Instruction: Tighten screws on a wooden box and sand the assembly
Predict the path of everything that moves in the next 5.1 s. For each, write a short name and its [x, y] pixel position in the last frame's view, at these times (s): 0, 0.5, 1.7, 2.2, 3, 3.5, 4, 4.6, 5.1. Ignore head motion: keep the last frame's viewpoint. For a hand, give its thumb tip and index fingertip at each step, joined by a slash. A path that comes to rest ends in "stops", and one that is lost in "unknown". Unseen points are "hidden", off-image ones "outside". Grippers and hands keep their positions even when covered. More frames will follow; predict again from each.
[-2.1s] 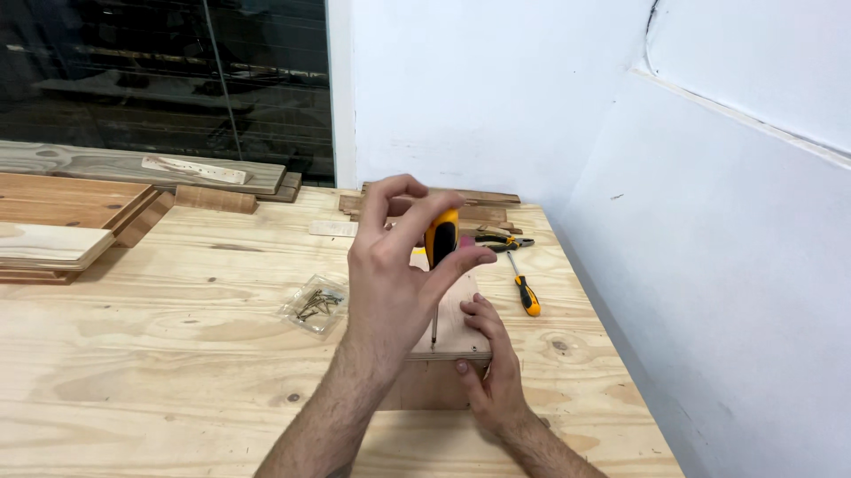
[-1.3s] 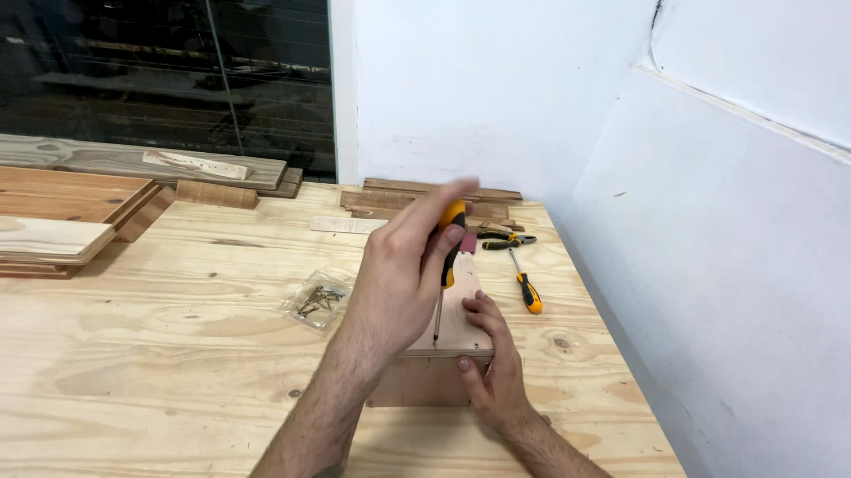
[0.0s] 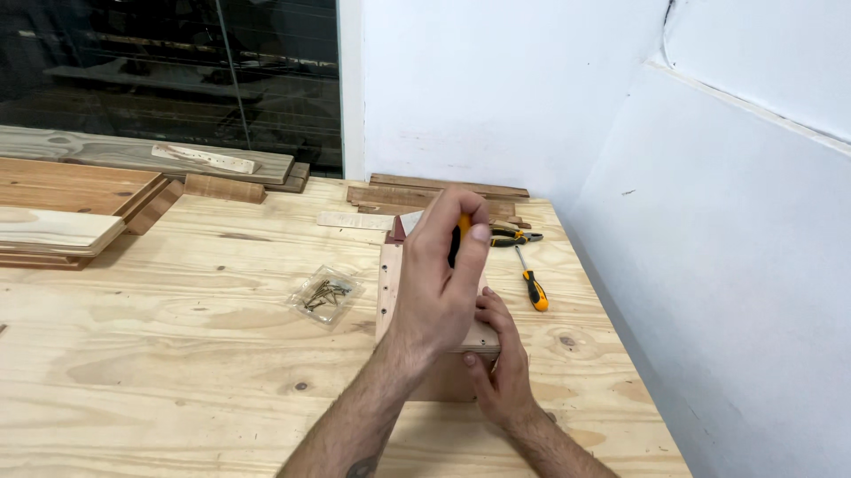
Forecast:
large yellow and black screwdriver: [457, 244] hidden [455, 278] [485, 246] [473, 239] [456, 254] [439, 270] [455, 270] [451, 270]
left hand: [479, 225]/[483, 238] [533, 228]/[547, 253] [470, 218]/[471, 251] [508, 218]/[509, 230] [511, 207]/[501, 236] [469, 223]/[494, 223] [441, 201]/[444, 235] [468, 206]/[471, 238] [481, 225]/[502, 233]

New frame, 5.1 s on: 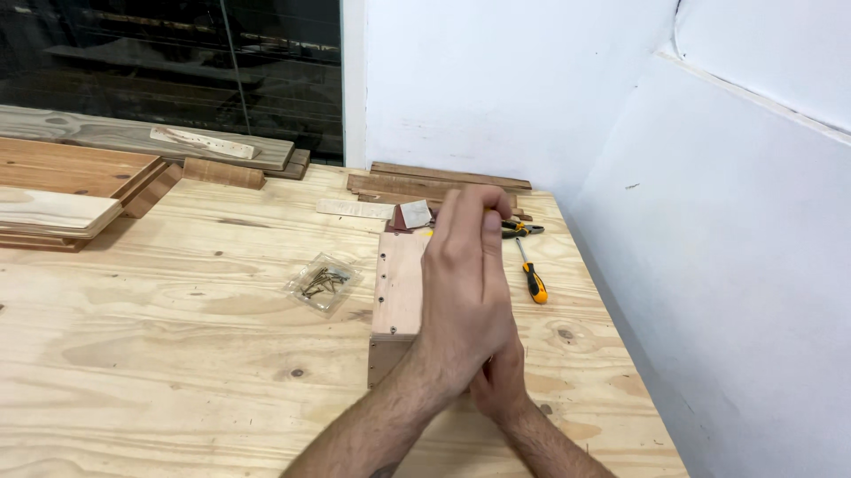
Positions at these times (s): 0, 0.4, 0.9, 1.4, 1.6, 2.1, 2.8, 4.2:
large yellow and black screwdriver: [454, 258] [451, 258] [453, 251] [454, 244] [455, 252] [456, 276] [464, 254] [446, 257]
left hand: [487, 212]/[508, 221] [467, 185]/[465, 222] [479, 176]/[490, 222] [469, 174]/[474, 212] [465, 197]/[485, 205] [477, 223]/[471, 259] [478, 179]/[483, 225] [454, 176]/[456, 218]

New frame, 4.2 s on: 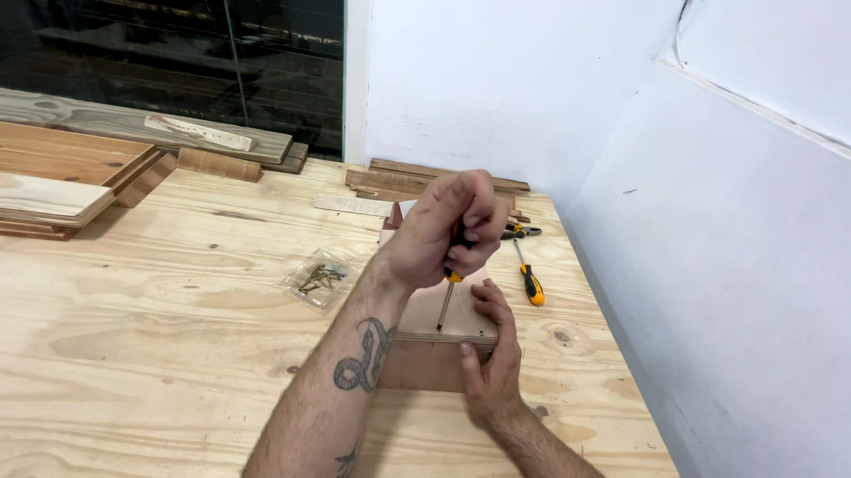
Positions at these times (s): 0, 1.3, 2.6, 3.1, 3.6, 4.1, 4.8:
large yellow and black screwdriver: [456, 259] hidden [476, 228] [429, 210] [376, 237] [326, 272] [356, 263]
plywood box: [433, 323] [433, 323] [433, 323] [433, 323] [435, 311] [433, 316] [451, 326]
left hand: [468, 178]/[467, 220] [486, 189]/[499, 218] [515, 206]/[511, 226] [450, 196]/[469, 159] [401, 237]/[398, 221] [379, 276]/[362, 285] [412, 264]/[395, 270]
right hand: [468, 342]/[476, 306] [469, 340]/[486, 292] [472, 340]/[478, 307] [470, 343]/[475, 308] [460, 354]/[466, 297] [519, 292]/[543, 240] [497, 352]/[515, 376]

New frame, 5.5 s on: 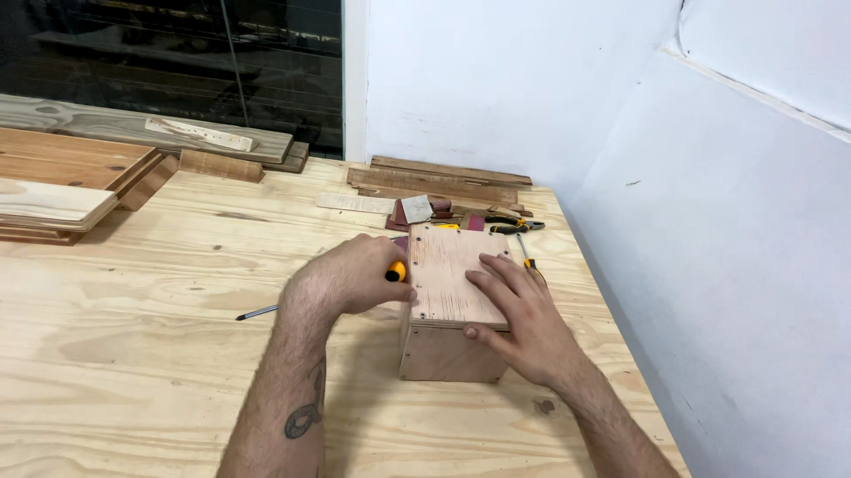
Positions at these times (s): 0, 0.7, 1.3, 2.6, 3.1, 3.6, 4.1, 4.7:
large yellow and black screwdriver: [370, 278] [471, 302] [485, 288] [574, 208] [546, 214] [502, 224] [443, 236] [378, 185]
left hand: [410, 295]/[409, 286] [501, 294]/[511, 276] [496, 279]/[506, 243] [415, 267]/[418, 266] [412, 281]/[417, 274] [411, 288]/[422, 282] [457, 251]/[443, 218] [377, 190]/[351, 119]
right hand: [462, 328]/[467, 274] [483, 325]/[507, 239] [483, 330]/[493, 275] [551, 224]/[537, 206] [528, 232]/[512, 212] [484, 242]/[475, 218] [420, 302]/[435, 272] [473, 275]/[492, 226]

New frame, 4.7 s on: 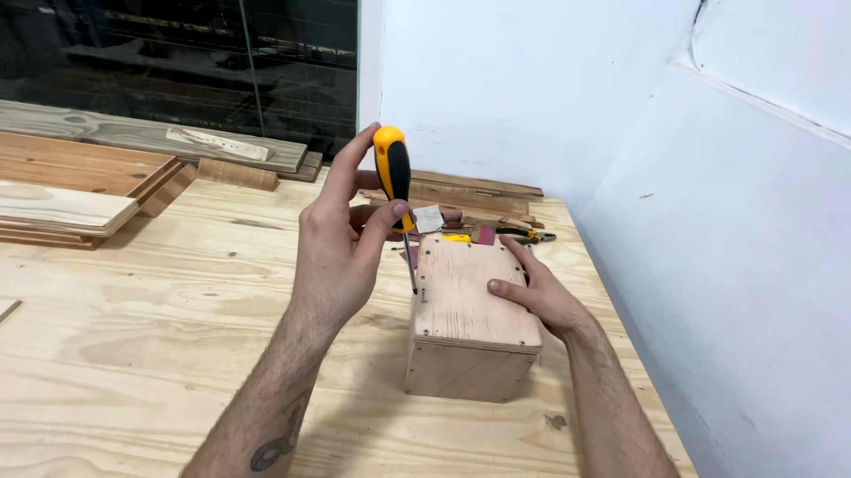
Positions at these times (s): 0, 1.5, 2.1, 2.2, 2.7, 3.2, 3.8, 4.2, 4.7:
large yellow and black screwdriver: [398, 197] [419, 207] [418, 214] [426, 221] [414, 214] [419, 214] [436, 231] [449, 260] [434, 258]
plywood box: [469, 316] [469, 316] [469, 316] [469, 316] [469, 316] [459, 330] [468, 355] [470, 370] [470, 370]
small metal screw: [423, 295] [418, 306] [416, 306] [417, 306] [414, 306] [412, 307] [415, 336] [422, 353] [422, 356]
left hand: [397, 201]/[374, 132] [422, 220]/[412, 140] [422, 230]/[425, 147] [427, 234]/[441, 159] [416, 201]/[415, 138] [421, 185]/[427, 127] [435, 215]/[459, 171] [446, 233]/[477, 186] [427, 225]/[460, 187]
right hand: [488, 286]/[506, 238] [483, 296]/[499, 240] [484, 294]/[499, 240] [486, 291]/[492, 238] [484, 292]/[490, 237] [444, 296]/[458, 244] [453, 331]/[453, 275] [454, 323]/[461, 295] [450, 328]/[458, 285]

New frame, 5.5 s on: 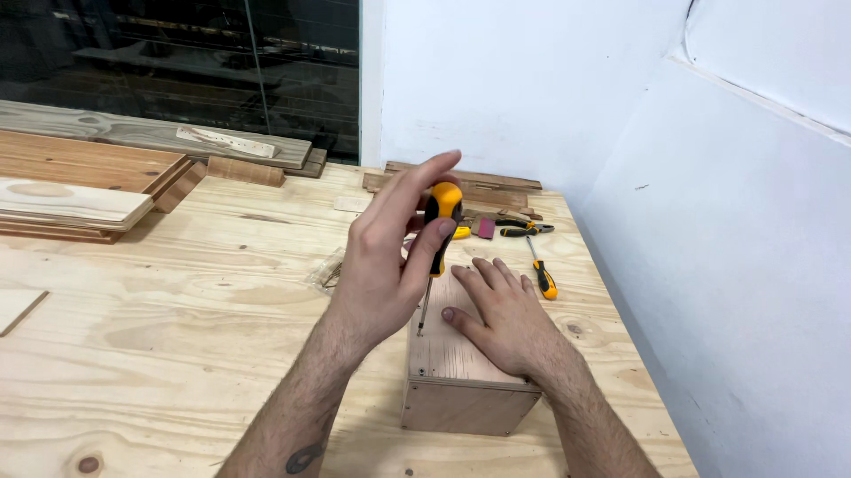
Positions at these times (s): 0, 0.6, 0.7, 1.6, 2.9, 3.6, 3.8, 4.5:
large yellow and black screwdriver: [437, 242] [449, 249] [434, 246] [440, 246] [455, 255] [449, 250] stops
left hand: [445, 215]/[456, 161] [460, 218]/[475, 188] [482, 238]/[453, 190] [480, 236]/[464, 203] [459, 226]/[492, 201] [454, 215]/[470, 179] [444, 218]/[440, 183] [447, 271]/[464, 271]
right hand: [448, 312]/[455, 269] [448, 313]/[454, 272] [447, 311]/[455, 269] [446, 312]/[452, 267] [447, 313]/[455, 271] [482, 229]/[482, 153] [460, 221]/[444, 170] [462, 226]/[436, 187]

